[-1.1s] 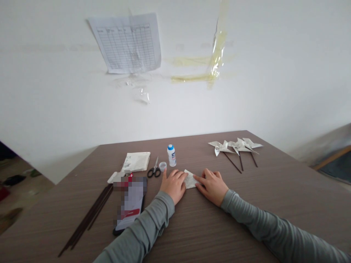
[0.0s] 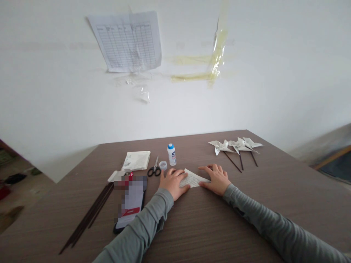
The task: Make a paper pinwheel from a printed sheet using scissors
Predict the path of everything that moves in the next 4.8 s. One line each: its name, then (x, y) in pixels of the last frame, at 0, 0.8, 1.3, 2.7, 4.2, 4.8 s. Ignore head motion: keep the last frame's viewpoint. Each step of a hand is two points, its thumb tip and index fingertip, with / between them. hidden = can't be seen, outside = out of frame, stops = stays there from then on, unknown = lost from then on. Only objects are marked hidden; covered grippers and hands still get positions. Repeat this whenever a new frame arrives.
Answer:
left hand: (186, 185)/(189, 175) (185, 185)/(188, 175) (187, 187)/(190, 176) (170, 190)/(179, 179) (187, 186)/(189, 179) (179, 188)/(183, 178)
right hand: (200, 183)/(197, 169) (215, 183)/(202, 167) (194, 183)/(190, 173) (194, 185)/(189, 173) (191, 185)/(189, 174) (198, 185)/(193, 175)

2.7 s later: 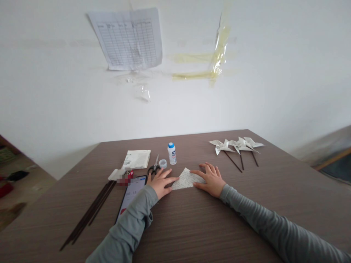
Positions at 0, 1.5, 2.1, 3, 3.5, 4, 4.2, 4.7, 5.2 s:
left hand: (169, 189)/(179, 178) (186, 185)/(188, 178) (178, 187)/(183, 177) (170, 187)/(178, 179) (173, 186)/(180, 178) (188, 184)/(186, 180) (188, 184)/(186, 180) (182, 185)/(183, 177) (173, 185)/(177, 181)
right hand: (193, 184)/(189, 172) (191, 184)/(189, 173) (198, 184)/(193, 174) (210, 186)/(199, 176) (199, 180)/(193, 174) (192, 184)/(190, 176) (191, 184)/(190, 176) (196, 184)/(193, 174) (204, 184)/(199, 178)

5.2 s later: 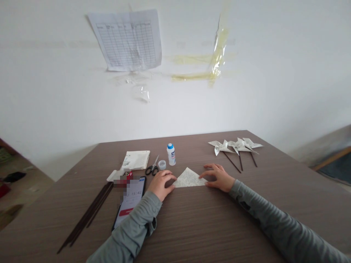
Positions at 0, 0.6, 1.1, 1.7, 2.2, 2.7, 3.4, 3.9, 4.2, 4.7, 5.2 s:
right hand: (204, 185)/(199, 178) (209, 186)/(199, 179) (201, 182)/(197, 176) (202, 180)/(198, 175) (203, 180)/(197, 175) (203, 178)/(198, 175) (201, 178)/(199, 177) (201, 178)/(198, 177) (201, 178)/(199, 177) (201, 177)/(197, 177) (199, 178)/(196, 176)

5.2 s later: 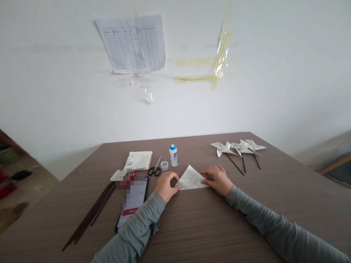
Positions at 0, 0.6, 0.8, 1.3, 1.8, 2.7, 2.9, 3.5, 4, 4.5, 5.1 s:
printed square paper sheet: (191, 179) (192, 179) (192, 180) (194, 181) (195, 182) (195, 191) (195, 191) (194, 184) (193, 187) stops
left hand: (175, 188)/(178, 183) (179, 189)/(181, 184) (178, 189)/(181, 185) (179, 189)/(183, 184) (182, 185)/(184, 189) (183, 194)/(187, 185) (183, 193)/(185, 183) (186, 192)/(188, 183) (177, 186)/(187, 180) (189, 202)/(188, 183) (190, 206)/(188, 183)
right hand: (201, 180)/(199, 178) (204, 179)/(202, 178) (204, 177)/(204, 179) (202, 174)/(204, 180) (201, 180)/(210, 186) (199, 189)/(194, 183) (202, 192)/(196, 183) (197, 192)/(199, 185) (202, 187)/(193, 186) (201, 202)/(193, 189) (200, 203)/(193, 189)

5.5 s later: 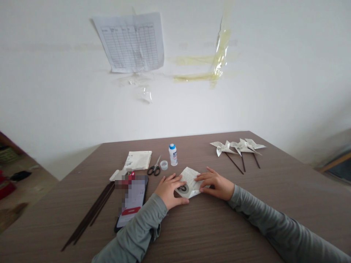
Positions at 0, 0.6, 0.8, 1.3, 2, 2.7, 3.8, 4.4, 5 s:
left hand: (188, 204)/(186, 183) (184, 187)/(185, 187) (185, 185)/(184, 188) (178, 183)/(182, 175) (179, 184)/(184, 183) (176, 184)/(183, 183) (175, 182)/(180, 182) (175, 182)/(179, 183) (180, 184)/(193, 180)
right hand: (196, 190)/(199, 193) (198, 184)/(203, 188) (199, 177)/(203, 183) (200, 178)/(201, 180) (201, 180)/(194, 177) (201, 179)/(197, 179) stops

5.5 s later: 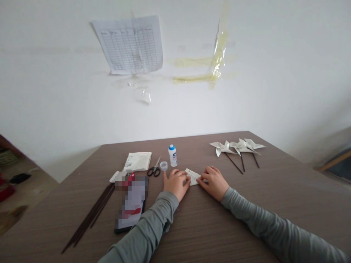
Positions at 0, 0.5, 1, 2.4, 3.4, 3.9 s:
left hand: (187, 181)/(191, 182) (189, 184)/(190, 182) (188, 184)/(190, 180) (188, 184)/(190, 180) (180, 186)/(188, 179) (172, 187)/(181, 179)
right hand: (198, 178)/(199, 183) (195, 181)/(199, 180) (202, 182)/(197, 172) (201, 180)/(197, 176) (195, 185)/(193, 178) (195, 184)/(193, 178)

